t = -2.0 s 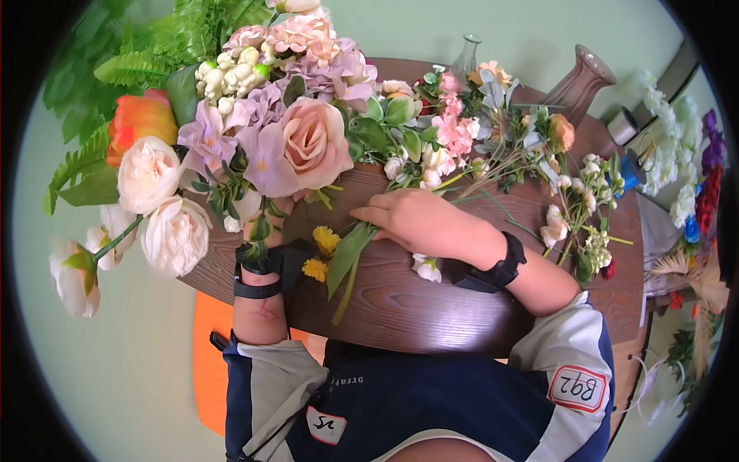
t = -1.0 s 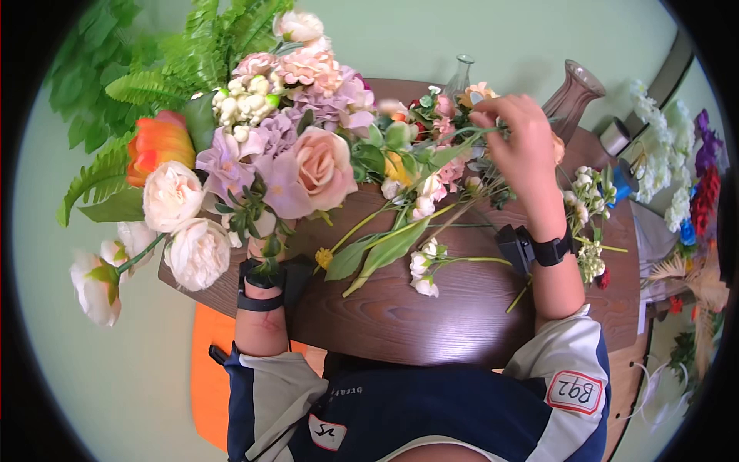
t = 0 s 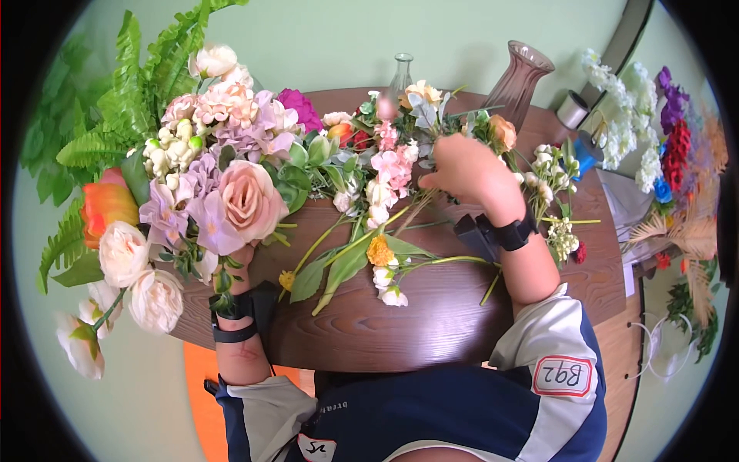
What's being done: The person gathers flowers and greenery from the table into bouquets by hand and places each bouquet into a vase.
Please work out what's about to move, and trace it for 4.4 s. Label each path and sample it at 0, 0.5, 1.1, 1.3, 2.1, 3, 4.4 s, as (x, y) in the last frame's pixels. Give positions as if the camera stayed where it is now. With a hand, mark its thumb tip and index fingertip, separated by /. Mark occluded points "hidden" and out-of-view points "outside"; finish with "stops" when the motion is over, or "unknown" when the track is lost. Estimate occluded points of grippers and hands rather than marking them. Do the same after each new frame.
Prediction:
mixed bouquet with ferns: (185, 185) (207, 215) (245, 214) (252, 219) (220, 201) (141, 192) (135, 177)
peach rose bunch with grey leaves: (453, 121) (445, 118) (427, 79) (426, 38) (449, 24) (458, 33) (411, 115)
pink blossom stem: (391, 164) (391, 164) (391, 164) (391, 164) (391, 164) (391, 164) (406, 138)
left hand: (250, 223)/(246, 193) (226, 220)/(213, 194) (215, 251)/(202, 228) (221, 249)/(208, 226) (237, 247)/(228, 225) (225, 213)/(221, 214) (229, 192)/(224, 206)
right hand: (427, 179)/(450, 179) (405, 192)/(416, 180) (409, 139)/(439, 149) (408, 123)/(428, 125) (455, 91)/(461, 79) (477, 84)/(476, 65) (364, 215)/(356, 193)

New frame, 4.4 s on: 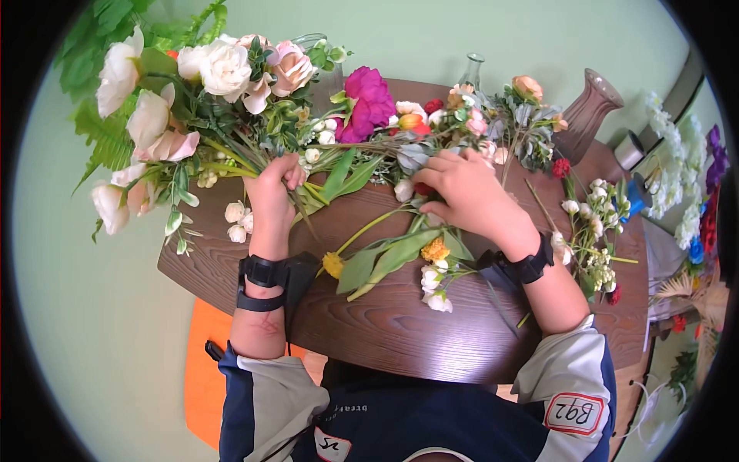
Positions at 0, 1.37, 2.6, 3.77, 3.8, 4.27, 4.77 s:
mixed bouquet with ferns: (191, 115) (228, 155) (312, 185) (211, 130) (201, 125) (239, 142) (246, 143)
pink blossom stem: (485, 141) (517, 148) stops
white ranunculus bunch: hidden hidden hidden (472, 142) (471, 142) (510, 124) (508, 122)
left hand: (291, 154)/(283, 167) (300, 170)/(293, 170) (292, 179)/(284, 177) (301, 190)/(296, 190) (292, 188)/(289, 193) (313, 195)/(303, 194) (315, 199)/(310, 172)
right hand: (427, 209)/(424, 185) (422, 188)/(416, 156) (426, 184)/(422, 145) (470, 144)/(468, 135) (471, 147)/(469, 137) (526, 140)/(531, 115) (520, 113)/(528, 88)

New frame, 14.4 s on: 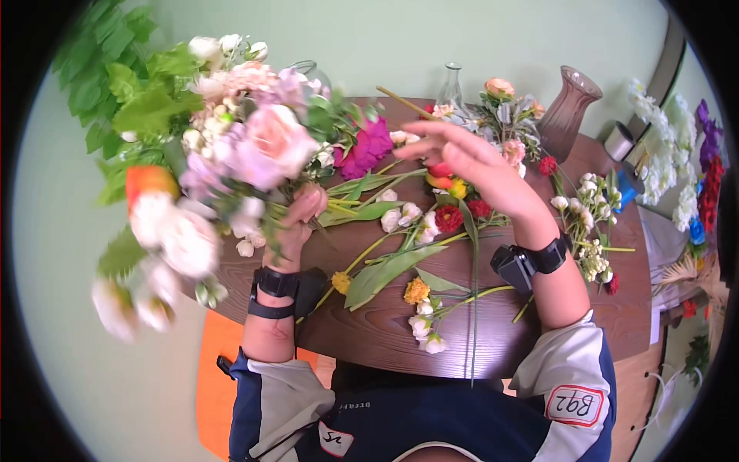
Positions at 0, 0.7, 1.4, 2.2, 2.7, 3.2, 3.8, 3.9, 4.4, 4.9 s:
mixed bouquet with ferns: (219, 156) (241, 182) (307, 211) (265, 175) (257, 183) (265, 181) (292, 206) (292, 204) (268, 188) (253, 171)
white ranunculus bunch: (219, 55) (219, 76) (311, 34) (298, 55) (236, 85) (255, 72) (294, 52) (295, 52) (290, 57) (271, 75)
left hand: (308, 193)/(299, 205) (348, 228)/(338, 244) (325, 228)/(322, 226) (319, 230)/(317, 208) (358, 202)/(350, 216) (362, 207)/(352, 217) (326, 290)/(328, 283) (328, 284)/(330, 275) (334, 231)/(338, 216) (339, 218)/(356, 190)
right hand: (444, 150)/(411, 130) (358, 268)/(357, 213) (371, 253)/(358, 243) (351, 267)/(342, 248) (365, 237)/(360, 221) (367, 238)/(361, 223) (377, 247)/(371, 236) (377, 250)/(370, 238) (371, 248)/(369, 240) (360, 247)/(363, 235)

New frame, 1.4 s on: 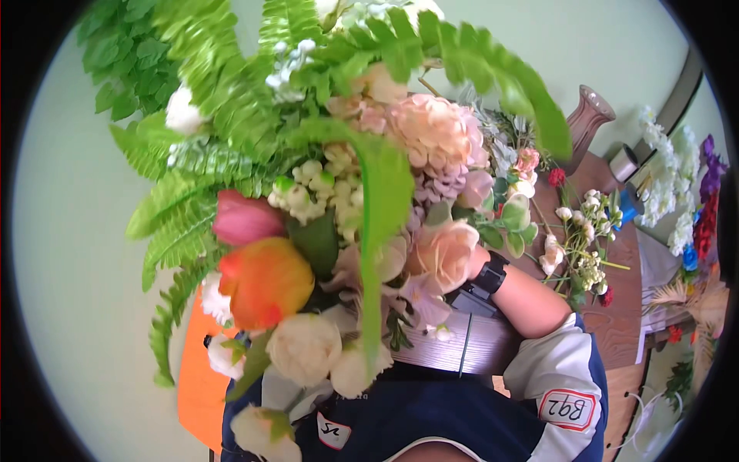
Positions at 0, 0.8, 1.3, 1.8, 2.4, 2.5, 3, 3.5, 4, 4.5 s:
mixed bouquet with ferns: (329, 191) (286, 151) (281, 156) (285, 157) (311, 185) (311, 183) (287, 165) (280, 143) (240, 117) (255, 111)
white ranunculus bunch: (358, 17) (336, 37) (273, 54) (291, 46) (335, 32) (335, 32) (327, 37) (313, 50) (286, 50) (294, 26)
left hand: (344, 210)/(340, 208) (332, 213)/(331, 191) (385, 186)/(375, 200) (381, 194)/(370, 202) (336, 274)/(338, 267) (338, 268)/(340, 259) (349, 215)/(353, 201) (366, 199)/(385, 175) (303, 145)/(294, 174) (330, 157)/(315, 178)
right hand: (391, 238)/(379, 227) (366, 252)/(359, 232) (382, 224)/(378, 207) (383, 225)/(378, 209) (393, 234)/(389, 223) (394, 237)/(388, 225) (386, 235)/(384, 228) (377, 233)/(379, 222) (411, 197)/(414, 172) (463, 164)/(468, 159)

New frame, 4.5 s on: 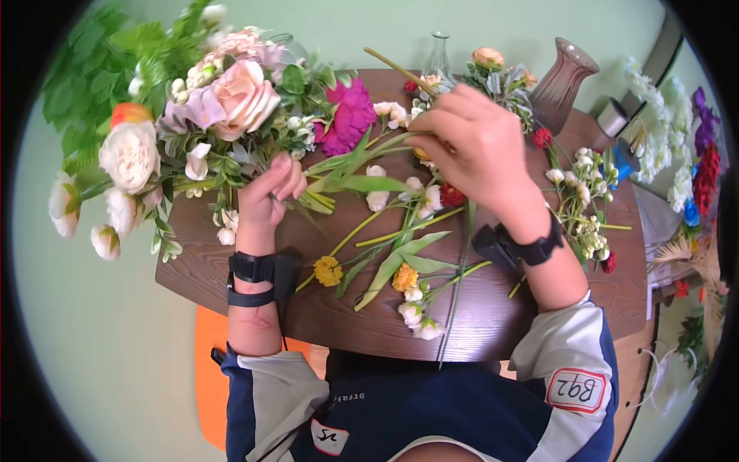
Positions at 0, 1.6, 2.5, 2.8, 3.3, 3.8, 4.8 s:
mixed bouquet with ferns: (191, 127) (283, 156) (294, 192) (300, 174) (321, 181) (349, 183) (436, 190)
white ranunculus bunch: (214, 29) outside (316, 32) (321, 11) (386, 37) (403, 50) (434, 128)
red tulip: hidden (519, 151) (589, 110) (593, 57) (693, 170) hidden (703, 183)
left hand: (277, 158)/(267, 183) (260, 344)/(256, 320) (290, 320)/(275, 291) (335, 201)/(319, 166) (336, 199)/(318, 164) (298, 333)/(276, 312) (336, 199)/(338, 175)
right hand: (424, 140)/(429, 134) (565, 153)/(588, 139) (468, 173)/(452, 135) (522, 68)/(491, 55) unknown

